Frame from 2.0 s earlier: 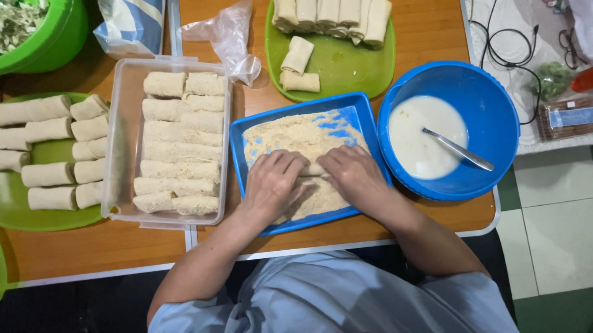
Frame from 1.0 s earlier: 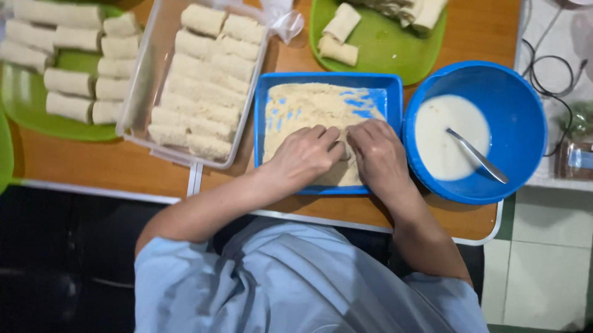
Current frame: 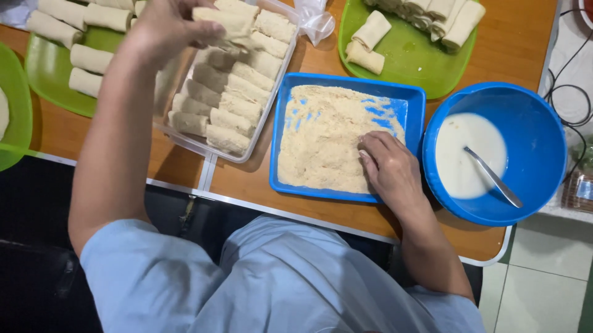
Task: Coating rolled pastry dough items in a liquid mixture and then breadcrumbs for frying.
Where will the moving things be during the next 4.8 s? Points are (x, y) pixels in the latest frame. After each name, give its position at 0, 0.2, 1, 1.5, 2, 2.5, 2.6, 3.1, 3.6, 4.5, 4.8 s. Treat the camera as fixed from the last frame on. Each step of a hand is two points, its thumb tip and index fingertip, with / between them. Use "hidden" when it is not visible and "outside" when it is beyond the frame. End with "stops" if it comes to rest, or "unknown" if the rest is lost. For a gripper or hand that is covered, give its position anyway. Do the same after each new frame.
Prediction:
pale rolled pastry: (372, 31) (372, 31) (372, 31) (372, 31) (375, 31) (388, 29) (391, 29) (475, 74) (495, 103) (534, 161) (534, 161)
left hand: (220, 27)/(218, 16) (213, 24)/(209, 13) (218, 23)/outside (318, 31)/(323, 22) (369, 38)/(364, 20) (377, 36)/(379, 12) (378, 37)/(382, 14) (444, 83)/(462, 54) (462, 158)/(478, 154) (467, 122)/(483, 124) (469, 122)/(487, 125)
right hand: (361, 154)/(362, 143) (361, 155)/(361, 143) (359, 158)/(359, 146) (361, 166)/(361, 160) (364, 168)/(359, 159) (363, 169)/(360, 160) (362, 170)/(359, 162) (393, 181)/(390, 171) (493, 186)/(485, 172) (507, 200)/(502, 186) (502, 195)/(499, 186)

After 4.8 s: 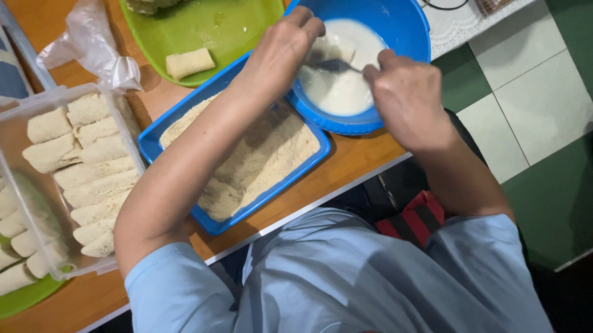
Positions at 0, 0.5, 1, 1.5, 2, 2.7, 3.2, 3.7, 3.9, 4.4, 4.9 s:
pale rolled pastry: (332, 52) (332, 52) (320, 60) (327, 75) (315, 58) (324, 53) (330, 52) (329, 70) (322, 73) (311, 82) (311, 93)
metal fork: (357, 70) (385, 34) (366, 76) (377, 70) (347, 86) (387, 39) (380, 37) (388, 58) (366, 64) (349, 76) (354, 84)
left hand: (301, 42)/(317, 31) (301, 44)/(317, 33) (303, 41)/(317, 29) (304, 40)/(317, 28) (302, 41)/(320, 18) (303, 40)/(322, 17) (304, 40)/(322, 19) (306, 42)/(325, 19) (308, 41)/(323, 23) (308, 56)/(322, 41) (303, 87)/(314, 69)
right hand: (382, 78)/(373, 72) (408, 40)/(398, 31) (392, 73)/(380, 68) (395, 65)/(388, 60) (377, 89)/(363, 81) (416, 40)/(409, 37) (404, 34)/(395, 30) (407, 53)/(403, 44) (379, 65)/(374, 56) (368, 80)/(360, 72) (374, 85)/(365, 77)

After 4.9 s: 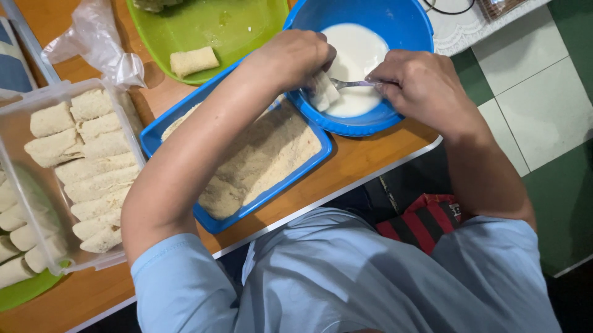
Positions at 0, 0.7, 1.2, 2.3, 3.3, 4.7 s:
pale rolled pastry: (321, 89) (333, 58) (351, 45) (356, 47) (255, 109) (230, 159)
metal fork: (361, 83) (367, 54) (372, 60) hidden (367, 70) (367, 70)
left hand: (310, 86)/(322, 68) (336, 47)/(337, 36) (343, 35)/(342, 33) (361, 42)/(361, 25) (257, 113)/(241, 93) (219, 163)/(206, 134)
right hand: (382, 85)/(372, 77) (383, 59)/(380, 55) (373, 68)/(369, 46) (366, 64)/(361, 42) (324, 138)/(302, 128) (238, 168)/(212, 146)

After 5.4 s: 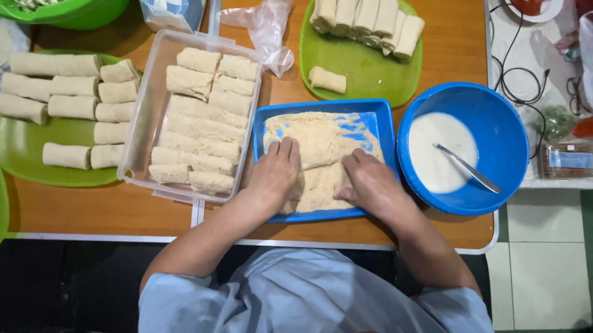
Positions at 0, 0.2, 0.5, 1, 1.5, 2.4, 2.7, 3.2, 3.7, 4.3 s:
pale rolled pastry: (317, 155) (320, 155) (315, 159) (313, 159) (323, 157) (319, 160) (328, 156) (326, 162) (323, 169) (327, 169)
left hand: (293, 186)/(294, 142) (292, 172)/(295, 155) (291, 188)/(301, 153) (291, 177)/(306, 142) (303, 185)/(305, 136) (305, 171)/(307, 144) (304, 174)/(318, 145) (298, 168)/(311, 140) (312, 175)/(323, 142) (318, 183)/(317, 148)
right hand: (338, 193)/(347, 166) (343, 180)/(341, 167) (330, 174)/(324, 157) (327, 185)/(320, 150) (345, 176)/(345, 151) (329, 178)/(326, 147) (339, 169)/(337, 147) (335, 166)/(339, 140) (329, 174)/(324, 154) (334, 186)/(330, 152)

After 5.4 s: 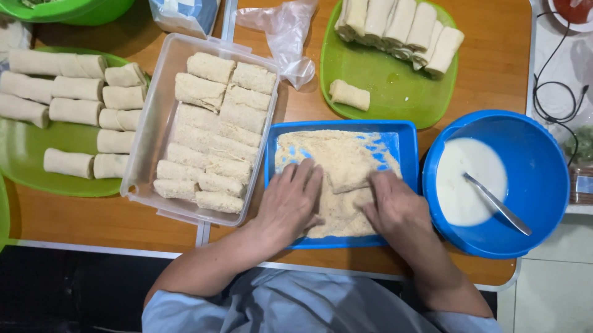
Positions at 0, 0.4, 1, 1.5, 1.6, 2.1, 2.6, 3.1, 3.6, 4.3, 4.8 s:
pale rolled pastry: (350, 178) (350, 178) (344, 186) (349, 181) (350, 181) (347, 179) (337, 175) (345, 178) (346, 177) (347, 183) (343, 185)
left hand: (319, 221)/(320, 166) (308, 201)/(321, 163) (331, 202)/(342, 168) (332, 196)/(344, 162) (331, 194)/(348, 165) (328, 183)/(332, 164) (325, 160)/(321, 127) (323, 179)/(334, 161) (336, 186)/(337, 160) (326, 203)/(331, 177) (328, 195)/(332, 180)
right hand: (359, 209)/(368, 178) (339, 229)/(334, 196) (355, 199)/(352, 172) (360, 197)/(358, 166) (365, 189)/(359, 164) (375, 186)/(358, 166) (333, 159)/(333, 135) (362, 175)/(357, 164) (353, 194)/(350, 170) (362, 218)/(355, 204) (358, 202)/(358, 194)

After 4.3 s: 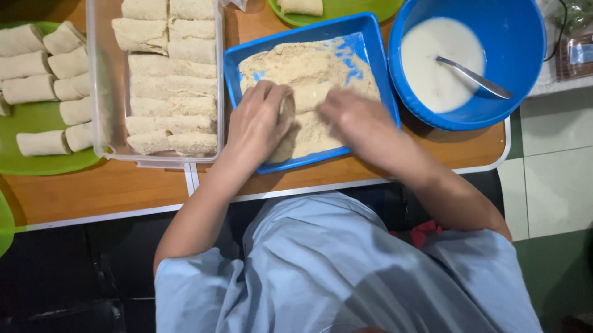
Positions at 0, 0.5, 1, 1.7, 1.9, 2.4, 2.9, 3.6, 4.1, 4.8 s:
pale rolled pastry: (309, 96) (307, 100) (311, 91) (318, 103) (323, 105) (319, 99) (319, 93) (324, 105) (326, 107) (322, 111)
left hand: (293, 122)/(288, 90) (293, 113)/(292, 94) (294, 104)/(299, 81) (308, 108)/(304, 90) (313, 118)/(310, 95) (312, 114)/(311, 91) (313, 111)/(311, 84) (313, 115)/(315, 94) (312, 117)/(318, 99) (322, 121)/(317, 100)
right hand: (331, 127)/(319, 112) (324, 112)/(322, 103) (324, 103)/(318, 80) (332, 109)/(324, 87) (334, 120)/(326, 90) (329, 111)/(323, 92) (328, 108)/(321, 82) (342, 91)/(346, 88) (340, 94)/(346, 90) (342, 98)/(333, 84)

